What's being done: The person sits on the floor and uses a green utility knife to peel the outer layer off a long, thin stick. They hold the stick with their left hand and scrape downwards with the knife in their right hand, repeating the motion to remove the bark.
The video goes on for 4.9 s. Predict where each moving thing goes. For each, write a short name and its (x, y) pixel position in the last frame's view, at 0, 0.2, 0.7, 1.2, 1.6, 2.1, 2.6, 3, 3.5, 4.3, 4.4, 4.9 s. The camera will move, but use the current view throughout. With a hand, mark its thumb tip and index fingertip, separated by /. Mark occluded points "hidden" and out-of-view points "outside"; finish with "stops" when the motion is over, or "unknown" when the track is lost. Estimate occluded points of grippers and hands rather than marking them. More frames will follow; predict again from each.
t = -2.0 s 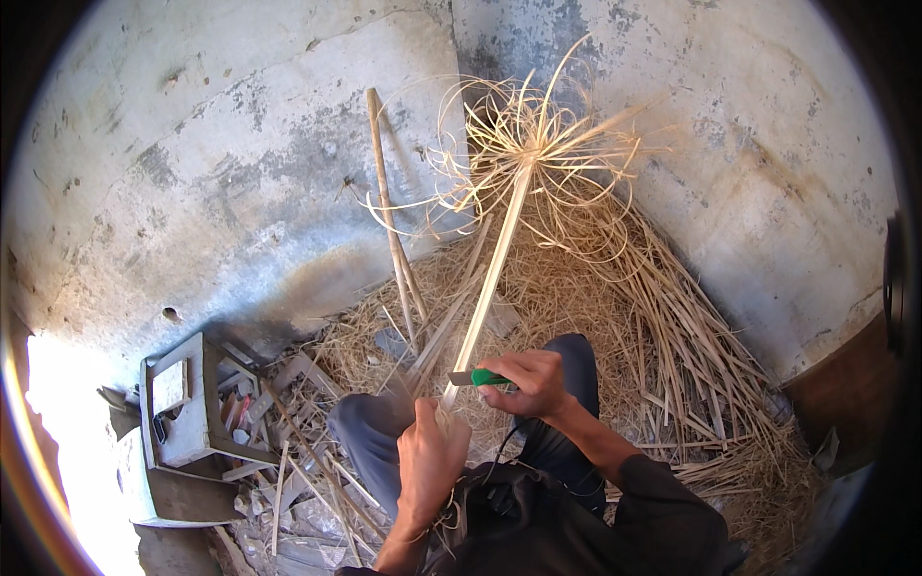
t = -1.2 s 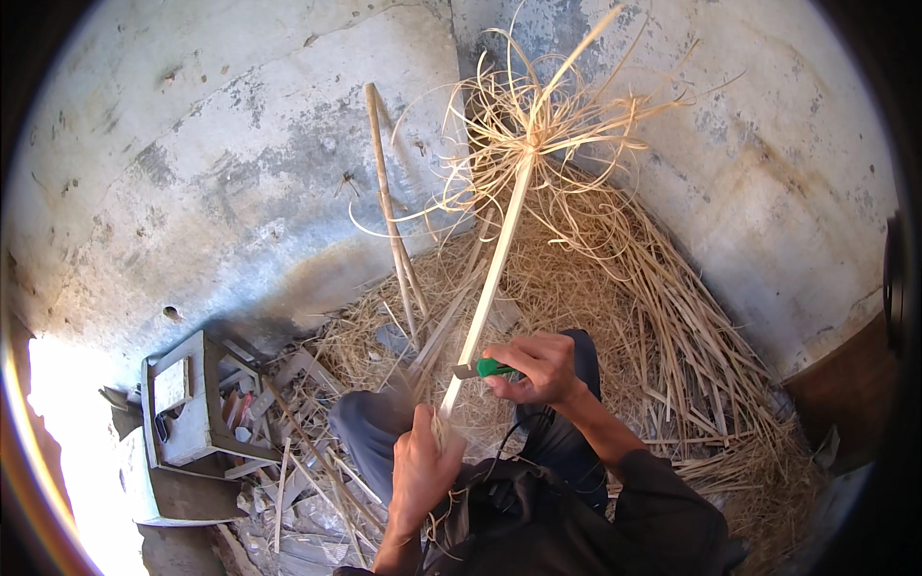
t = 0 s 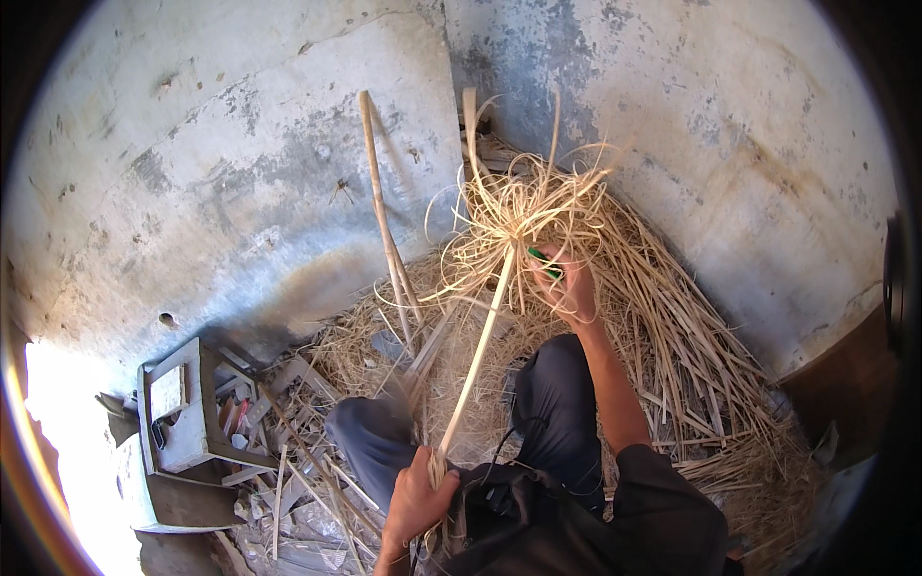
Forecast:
long pale stick with curled shavings: (484, 340) (485, 334) (476, 309) (487, 272) (491, 269) (488, 280) (488, 321) (487, 271) (490, 261) (496, 288) (496, 305) (483, 261)
green utility knife: (543, 261) (545, 259) (537, 274) (476, 373) (475, 377) (492, 354) (590, 273) (492, 371) (472, 394) (540, 300) (566, 279) (471, 397)
left hand: (454, 473)/(435, 461) (452, 468)/(436, 458) (442, 446)/(433, 439) (455, 416)/(436, 406) (459, 421)/(442, 413) (453, 432)/(438, 422) (452, 463)/(435, 455) (453, 430)/(442, 415) (457, 423)/(446, 413) (453, 453)/(450, 447) (455, 459)/(451, 453) (455, 435)/(447, 429)
right hand: (528, 266)/(530, 252) (539, 262)/(530, 259) (543, 276)/(528, 274) (471, 384)/(471, 361) (474, 389)/(478, 362) (488, 364)/(489, 340) (561, 263)/(562, 254) (486, 380)/(487, 360) (468, 403)/(470, 380) (530, 304)/(531, 288) (549, 288)/(551, 276) (466, 406)/(470, 384)

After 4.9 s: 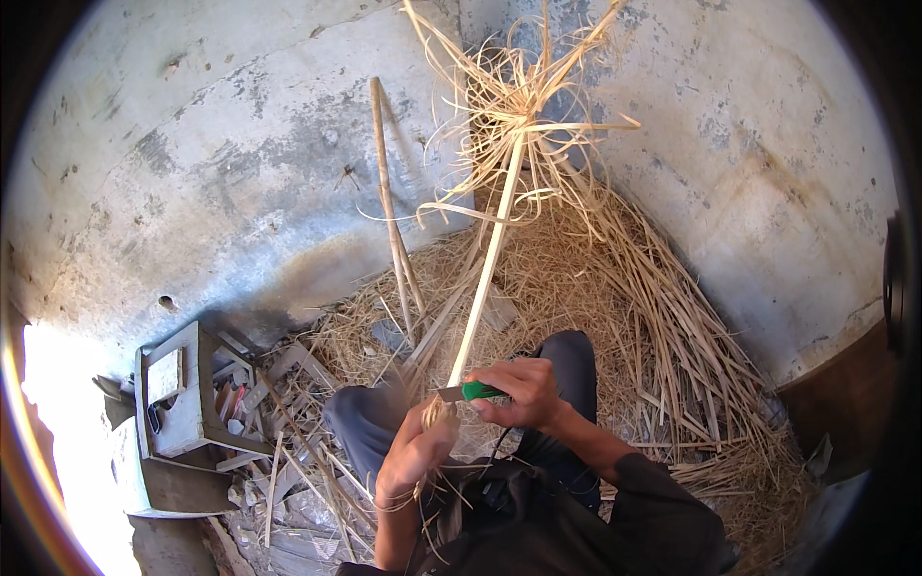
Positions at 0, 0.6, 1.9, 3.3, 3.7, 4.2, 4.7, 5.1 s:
long pale stick with curled shavings: (493, 252) (485, 260) (494, 258) (494, 268) (497, 269) (506, 293) (491, 342) (472, 289)
green utility knife: (474, 390) (481, 371) (478, 387) (477, 375) (482, 372) (529, 309) (559, 274) (509, 332)
left hand: (456, 428)/(449, 422) (450, 436)/(441, 431) (449, 429)/(452, 423) (454, 421)/(445, 406) (456, 426)/(451, 408) (456, 448)/(451, 437) (452, 472)/(445, 469) (444, 409)/(433, 415)
right hand: (469, 399)/(474, 376) (479, 379)/(485, 356) (471, 395)/(479, 373) (471, 384)/(477, 362) (478, 379)/(482, 358) (518, 321)/(523, 301) (542, 271)/(542, 261) (499, 338)/(498, 325)

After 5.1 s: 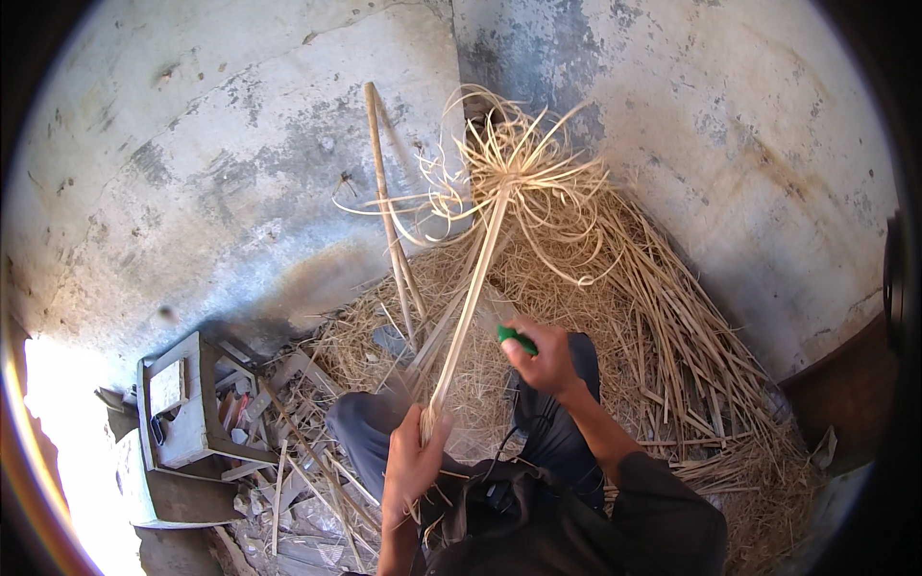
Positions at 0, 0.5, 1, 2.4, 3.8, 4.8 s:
long pale stick with curled shavings: (473, 295) (489, 289) (494, 314) (494, 301) (495, 340) (473, 288)
green utility knife: (511, 337) (481, 369) (569, 274) (545, 282) (553, 269) (472, 370)
left hand: (448, 416)/(437, 422) (463, 409)/(446, 403) (454, 435)/(436, 434) (463, 431)/(441, 416) (460, 453)/(446, 448) (452, 408)/(449, 410)
right hand: (501, 344)/(499, 330) (477, 378)/(481, 360) (558, 275)/(562, 267) (534, 286)/(537, 277) (540, 272)/(547, 260) (469, 379)/(475, 360)

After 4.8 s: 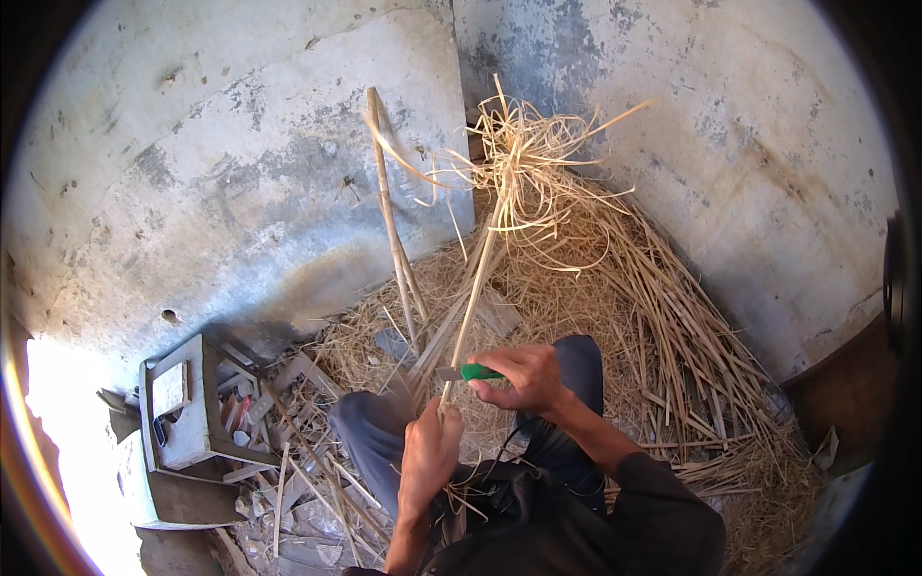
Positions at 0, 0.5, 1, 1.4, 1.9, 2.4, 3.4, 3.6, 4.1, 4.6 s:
long pale stick with curled shavings: (475, 291) (460, 332) (481, 289) (482, 288) (482, 290) (486, 313) (475, 293) (474, 286) (472, 277) (473, 291)
green utility knife: (474, 373) (547, 297) (471, 383) (476, 374) (478, 364) (505, 325) (499, 355) (479, 376) (476, 379) (484, 359)
left hand: (454, 411)/(451, 412) (440, 436)/(435, 442) (459, 421)/(446, 423) (459, 420)/(446, 422) (455, 425)/(444, 423) (456, 439)/(443, 437) (441, 426)/(453, 439) (441, 414)/(451, 437) (434, 425)/(442, 450) (436, 439)/(440, 463)
right hand: (471, 381)/(477, 363) (538, 300)/(544, 295) (468, 392)/(471, 374) (473, 383)/(477, 364) (476, 374)/(481, 354) (497, 333)/(501, 315) (491, 363)/(492, 345) (474, 387)/(477, 366) (474, 391)/(476, 365) (480, 370)/(481, 345)

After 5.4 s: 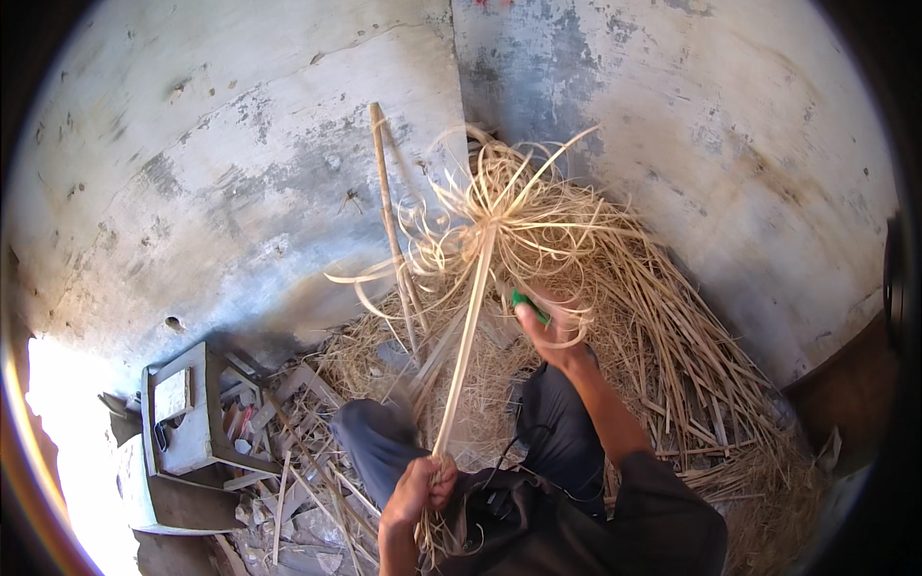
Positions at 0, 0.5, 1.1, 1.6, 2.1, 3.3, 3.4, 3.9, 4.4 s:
long pale stick with curled shavings: (470, 328) (485, 291) (473, 312) (477, 335) (491, 356) (488, 314) (490, 310) (485, 310) (475, 307)
green utility knife: (526, 304) (485, 384) (488, 362) (501, 322) (536, 265) (508, 341) (511, 337) (503, 342) (489, 360)
left hand: (438, 461)/(440, 480) (443, 434)/(452, 455) (442, 450)/(443, 470) (450, 466)/(451, 484) (460, 478)/(460, 495) (446, 425)/(470, 442) (447, 423)/(460, 420) (460, 404)/(470, 395) (451, 400)/(464, 394)
right hand: (515, 311)/(514, 292) (479, 395)/(484, 373) (485, 370)/(487, 351) (494, 333)/(495, 312) (521, 271)/(528, 254) (483, 351)/(471, 341) (482, 345)/(471, 338) (476, 351)/(470, 342) (484, 374)/(484, 348)

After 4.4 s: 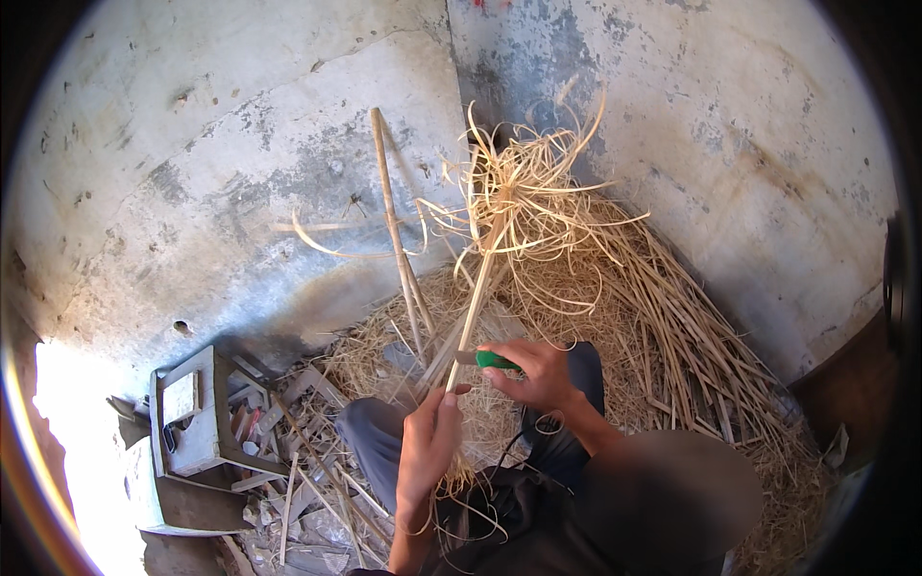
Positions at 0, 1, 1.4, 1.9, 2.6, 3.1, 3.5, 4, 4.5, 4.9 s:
long pale stick with curled shavings: (475, 307) (466, 345) (471, 356) (468, 323) (478, 329) (496, 329) (496, 328) (494, 356) (486, 337) (484, 332)
green utility knife: (490, 359) (509, 312) (531, 288) (497, 370) (502, 357) (512, 349) (513, 345) (547, 289) (518, 343) (501, 353)
left hand: (452, 398)/(466, 392) (446, 423)/(455, 420) (449, 437)/(457, 437) (446, 414)/(449, 394) (449, 409)/(440, 389) (466, 420)/(455, 400) (467, 420)/(459, 402) (461, 444)/(454, 428) (456, 419)/(461, 404) (455, 420)/(469, 404)
right hand: (485, 372)/(485, 346) (504, 320)/(504, 300) (520, 290)/(523, 277) (489, 379)/(483, 356) (495, 366)/(493, 342) (505, 359)/(507, 335) (507, 354)/(507, 332) (539, 298)/(539, 285) (509, 349)/(512, 334) (498, 363)/(503, 346)

